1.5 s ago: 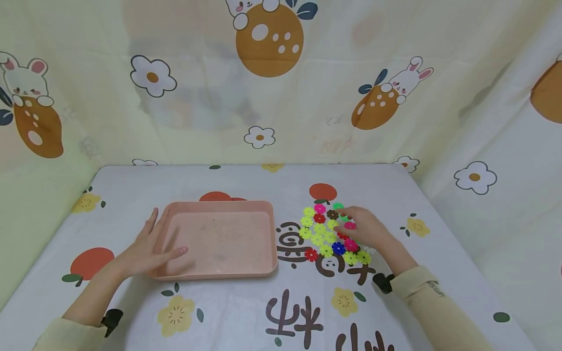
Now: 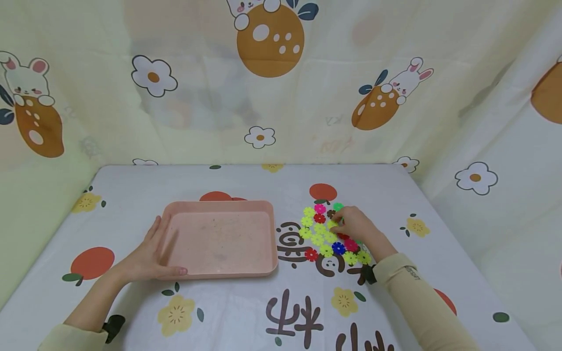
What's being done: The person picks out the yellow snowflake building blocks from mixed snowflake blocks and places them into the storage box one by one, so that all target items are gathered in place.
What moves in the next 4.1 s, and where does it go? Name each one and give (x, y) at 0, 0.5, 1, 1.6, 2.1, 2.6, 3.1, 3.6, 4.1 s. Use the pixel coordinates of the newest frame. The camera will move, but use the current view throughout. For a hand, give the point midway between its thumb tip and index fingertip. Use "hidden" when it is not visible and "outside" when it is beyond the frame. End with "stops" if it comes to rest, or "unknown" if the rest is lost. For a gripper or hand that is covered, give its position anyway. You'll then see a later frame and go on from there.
yellow snowflake block: (333, 224) (333, 225) (333, 225) (333, 225) (330, 223) (322, 218) (299, 215) (271, 214) (244, 214)
right hand: (338, 226) (338, 226) (339, 227) (338, 226) (337, 224) (326, 220) (306, 217) (279, 215) (253, 215)

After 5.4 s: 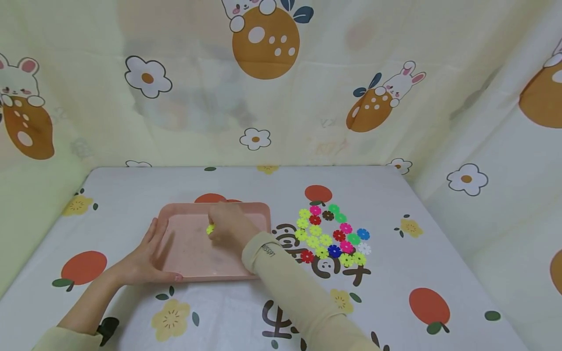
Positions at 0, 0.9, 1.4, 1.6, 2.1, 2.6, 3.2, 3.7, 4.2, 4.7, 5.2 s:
right hand: (228, 231) (226, 230) (224, 224) (225, 223) (232, 217) (246, 215) (274, 214) (295, 214) (307, 217) (310, 219) (310, 222)

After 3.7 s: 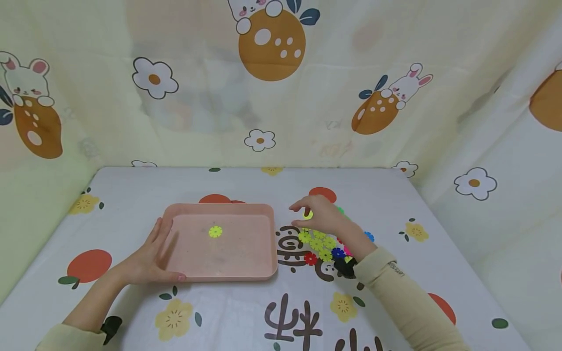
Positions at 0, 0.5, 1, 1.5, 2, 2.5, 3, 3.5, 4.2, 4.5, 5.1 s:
yellow snowflake block: (306, 225) (306, 225) (306, 225) (306, 225) (306, 225) (306, 224) (307, 224) (300, 219) (278, 217) (270, 218) (251, 217)
right hand: (299, 216) (311, 219) (314, 221) (314, 224) (313, 225) (314, 225) (315, 224) (308, 220) (287, 218) (279, 218) (262, 216)

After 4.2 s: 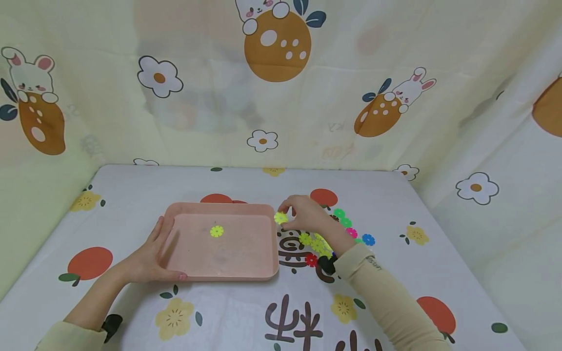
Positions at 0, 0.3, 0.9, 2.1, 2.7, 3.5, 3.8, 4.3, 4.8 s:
yellow snowflake block: (280, 217) (272, 218) (254, 217) (226, 221) (227, 225) stops
right hand: (289, 219) (282, 219) (264, 216) (240, 221) (244, 223) (243, 222) (242, 221) (247, 216) (260, 214)

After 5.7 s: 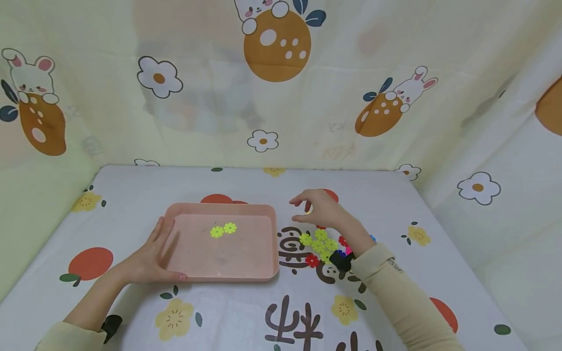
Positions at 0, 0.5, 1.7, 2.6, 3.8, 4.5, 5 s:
yellow snowflake block: (310, 216) (310, 216) (310, 216) (310, 216) (296, 212) (272, 216) (257, 222)
right hand: (300, 211) (316, 210) (318, 214) (317, 216) (304, 213) (281, 217) (267, 222)

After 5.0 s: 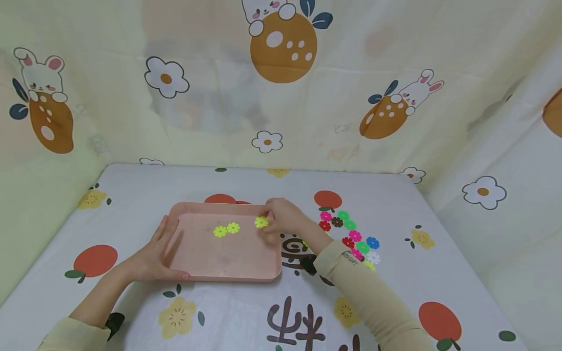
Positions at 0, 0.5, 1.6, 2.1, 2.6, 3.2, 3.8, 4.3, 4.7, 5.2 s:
yellow snowflake block: (261, 222) (252, 227) (248, 229) stops
right hand: (270, 223) (261, 228) (259, 226) (263, 226) (273, 225) (288, 227) (304, 231) (312, 235) (314, 238) (315, 240)

